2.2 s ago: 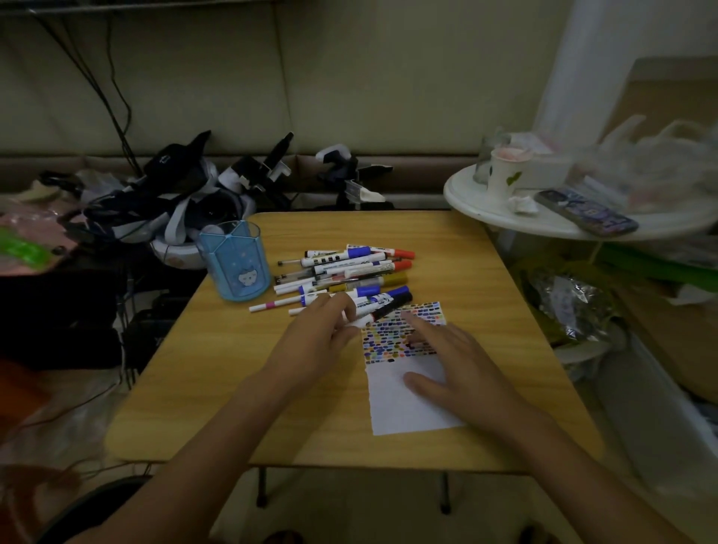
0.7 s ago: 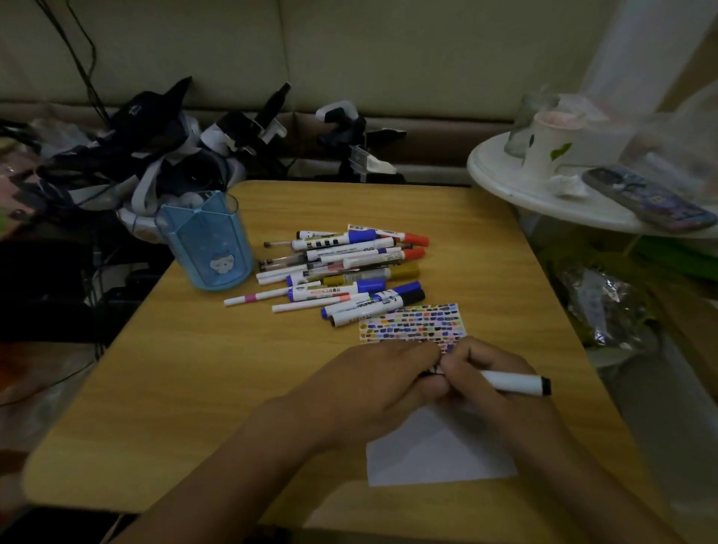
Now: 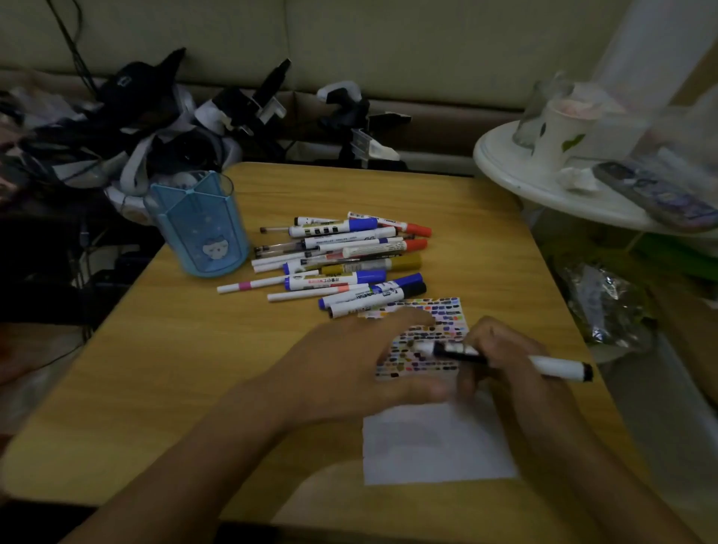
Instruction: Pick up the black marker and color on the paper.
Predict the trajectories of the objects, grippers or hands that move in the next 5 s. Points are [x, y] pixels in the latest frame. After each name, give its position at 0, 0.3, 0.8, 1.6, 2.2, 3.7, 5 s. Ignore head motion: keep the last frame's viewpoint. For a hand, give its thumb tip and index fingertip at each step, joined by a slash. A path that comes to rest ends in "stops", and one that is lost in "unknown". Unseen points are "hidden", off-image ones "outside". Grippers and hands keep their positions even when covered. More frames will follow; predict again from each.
black marker with white barrel: [503, 360] [500, 354] [474, 349] [470, 349] [474, 347] [471, 352] [466, 344]
left hand: [448, 386]/[445, 322] [396, 404]/[403, 317] [396, 405]/[403, 317] [394, 405]/[401, 318] [394, 405]/[401, 318] [392, 404]/[399, 318] [425, 355]/[418, 333]
right hand: [477, 334]/[466, 371] [459, 350]/[454, 342] [427, 365]/[430, 356] [426, 365]/[424, 357] [429, 362]/[430, 357] [425, 363]/[428, 361] [470, 350]/[457, 338]

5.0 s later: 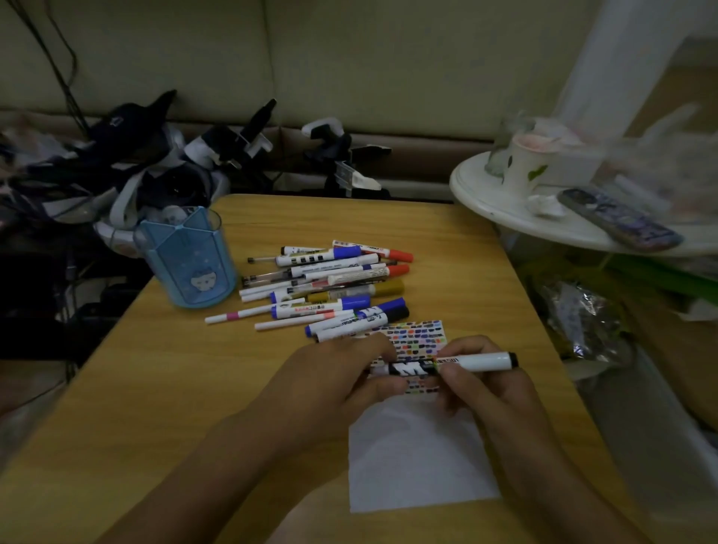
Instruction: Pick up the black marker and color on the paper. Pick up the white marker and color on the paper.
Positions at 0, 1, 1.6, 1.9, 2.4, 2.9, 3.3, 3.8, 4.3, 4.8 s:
black marker with white barrel: [444, 366] [427, 367] [407, 366] [315, 369] outside outside hidden outside hidden hidden
left hand: [407, 378]/[400, 357] [407, 375]/[406, 357] [388, 365]/[389, 362] [287, 385]/[304, 364] outside unknown
right hand: [447, 372]/[436, 361] [436, 370]/[436, 365] [424, 366]/[416, 367] [395, 353]/[365, 350] [261, 458]/[244, 449] [275, 447]/[255, 436] [280, 433]/[260, 424] [278, 450]/[258, 439] [337, 397]/[320, 387] [427, 391]/[412, 374]

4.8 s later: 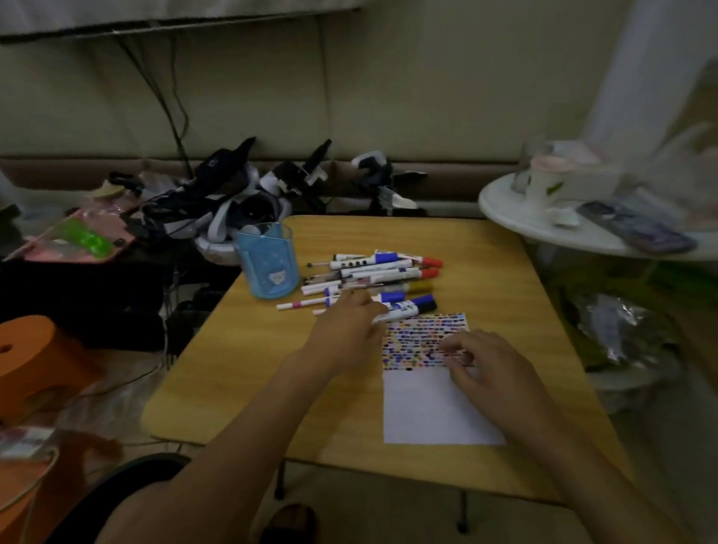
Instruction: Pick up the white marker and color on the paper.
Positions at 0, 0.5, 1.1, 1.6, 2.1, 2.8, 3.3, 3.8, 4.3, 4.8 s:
white marker with black cap: [401, 313] [406, 315] [441, 340] [460, 340] [472, 353] [501, 337] [466, 361] [463, 360] stops
paper with colored marks: [433, 375] [436, 381] [429, 389] [428, 379] [428, 379] [431, 374] [422, 376] [414, 374] stops
left hand: [385, 325]/[388, 310] [392, 325]/[398, 305] [447, 335]/[439, 332] [446, 353]/[445, 348] [448, 355]/[452, 357] [416, 398]/[416, 331] [403, 404]/[415, 335] stops
right hand: [447, 361]/[435, 347] [445, 370]/[433, 351] [428, 354]/[426, 321] [452, 328]/[434, 329] [441, 330]/[443, 356] [463, 333]/[464, 334] [428, 372]/[431, 360] [427, 371]/[428, 364] stops

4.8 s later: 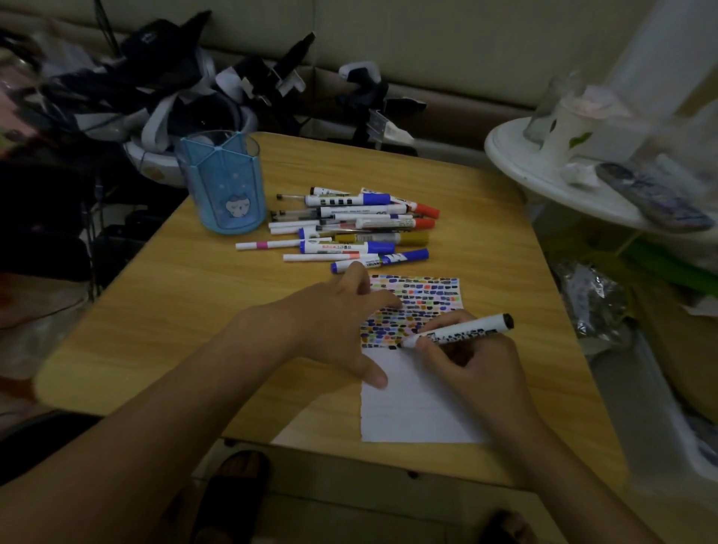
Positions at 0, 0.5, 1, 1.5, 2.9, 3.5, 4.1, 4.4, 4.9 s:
white marker with black cap: [458, 332] [460, 332] [460, 332] [459, 334] [454, 308] [435, 305] [416, 308] [405, 303] [288, 327]
left hand: [388, 380]/[405, 298] [389, 381]/[406, 297] [389, 381]/[406, 297] [390, 379]/[406, 296] [385, 317]/[398, 292] [410, 316]/[423, 293] [404, 306]/[398, 310] [392, 300]/[383, 305] [271, 330]/[267, 337]
right hand: [418, 341]/[422, 338] [419, 339]/[424, 335] [419, 342]/[422, 337] [419, 343]/[424, 338] [455, 308]/[446, 303] [448, 307]/[444, 298] [431, 316]/[428, 314] [421, 311]/[418, 314] [307, 330]/[314, 332]

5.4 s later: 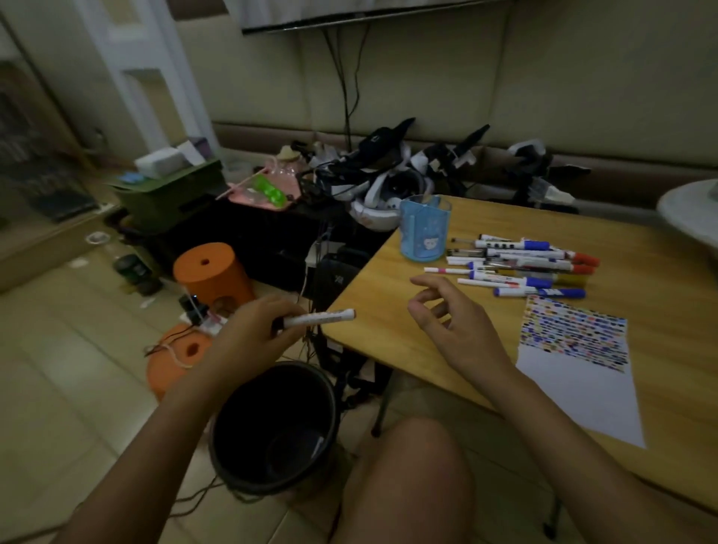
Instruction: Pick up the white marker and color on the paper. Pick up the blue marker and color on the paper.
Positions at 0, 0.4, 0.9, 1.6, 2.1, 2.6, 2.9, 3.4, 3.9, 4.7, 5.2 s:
white marker with black cap: [314, 320] [266, 367] [303, 449] hidden hidden hidden hidden hidden hidden hidden hidden
blue marker with white barrel: [540, 293] [540, 293] [540, 293] [540, 293] [542, 292] [531, 281] [564, 296] [606, 321] [620, 325] [617, 333] [621, 333]
left hand: [302, 327]/[309, 319] [259, 373]/[262, 373] [286, 348]/[288, 333] [448, 284]/[450, 268] [522, 298]/[530, 284] [515, 284]/[518, 277] [549, 297]/[554, 288] [576, 288]/[583, 284] [583, 317]/[584, 316] [588, 322]/[586, 329] [593, 323]/[592, 333]
right hand: [413, 301]/[411, 279] [411, 309]/[404, 292] [423, 309]/[413, 297] [499, 311]/[488, 296] [560, 362]/[559, 328] [563, 356]/[556, 328] [566, 332]/[581, 279] [584, 322]/[593, 301] [606, 305]/[591, 306] [603, 306]/[576, 327] [596, 305]/[582, 329]

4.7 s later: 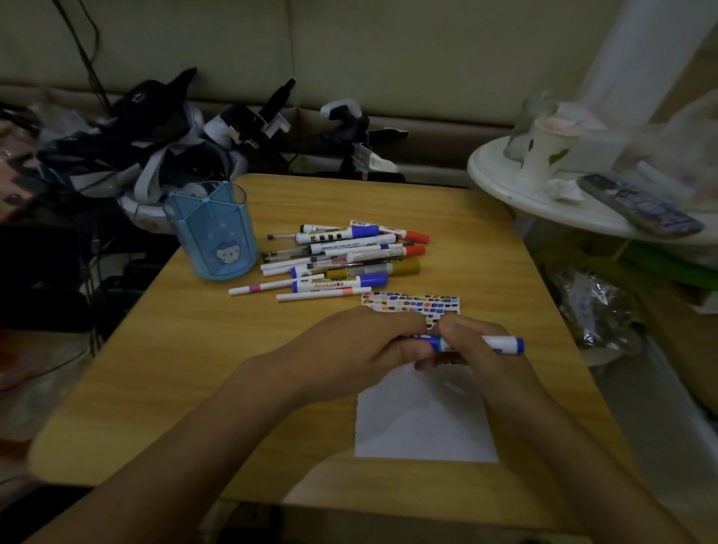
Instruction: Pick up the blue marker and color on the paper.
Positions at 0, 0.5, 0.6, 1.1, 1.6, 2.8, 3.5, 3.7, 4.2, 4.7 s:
blue marker with white barrel: [460, 343] [464, 344] [468, 342] [479, 331] [464, 344] [457, 346] stops
left hand: [429, 344]/[428, 353] [435, 346]/[436, 351] [439, 349]/[437, 344] [383, 391]/[394, 312] [386, 402]/[388, 317] stops
right hand: [442, 320]/[418, 348] [433, 320]/[425, 356] [449, 325]/[429, 353] [452, 319]/[435, 318] [421, 353]/[423, 345] [415, 356]/[418, 352] stops

